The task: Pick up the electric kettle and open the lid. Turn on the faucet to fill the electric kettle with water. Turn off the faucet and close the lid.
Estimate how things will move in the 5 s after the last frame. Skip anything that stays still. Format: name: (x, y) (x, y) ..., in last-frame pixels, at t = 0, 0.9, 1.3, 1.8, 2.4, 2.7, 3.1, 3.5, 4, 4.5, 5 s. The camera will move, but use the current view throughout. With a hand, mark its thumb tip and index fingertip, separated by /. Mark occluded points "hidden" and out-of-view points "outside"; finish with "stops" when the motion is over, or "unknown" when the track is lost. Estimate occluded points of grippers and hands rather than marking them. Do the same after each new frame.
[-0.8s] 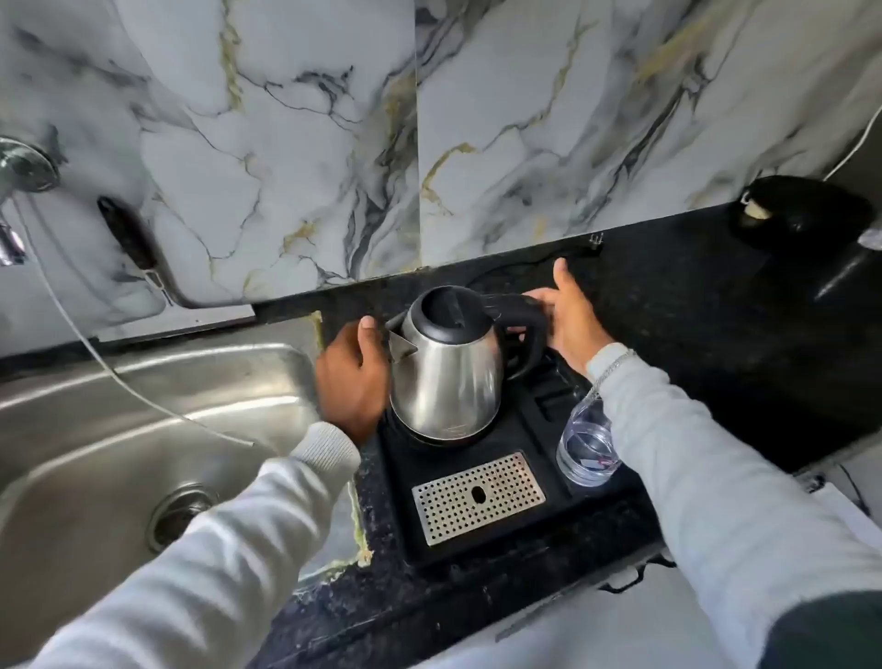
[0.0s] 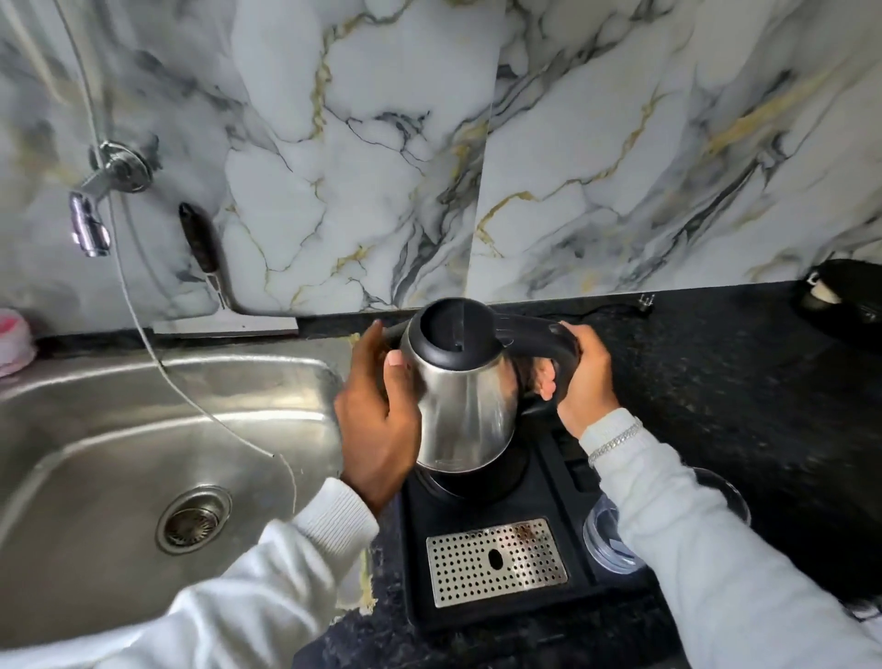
stainless steel electric kettle: (462, 393) (83, 406) (129, 376) (134, 348) (117, 343) (122, 343) (121, 345) (116, 346) (127, 354) (119, 374) (187, 369)
left hand: (391, 350)/(390, 325) (142, 347)/(162, 295) outside (73, 230)/(97, 238) (83, 230)/(114, 235) (76, 232)/(89, 224) (73, 233)/(92, 222) (96, 238)/(94, 241) (84, 216)/(76, 226) (57, 284)/(76, 283) (79, 298)/(66, 262)
right hand: (560, 324)/(549, 365) (245, 363)/(205, 380) (225, 335)/(201, 367) (240, 316)/(214, 338) (221, 307)/(199, 329) (225, 305)/(204, 327) (224, 306)/(203, 330) (220, 307)/(198, 331) (231, 309)/(214, 336) (257, 327)/(235, 356) (327, 304)/(301, 344)

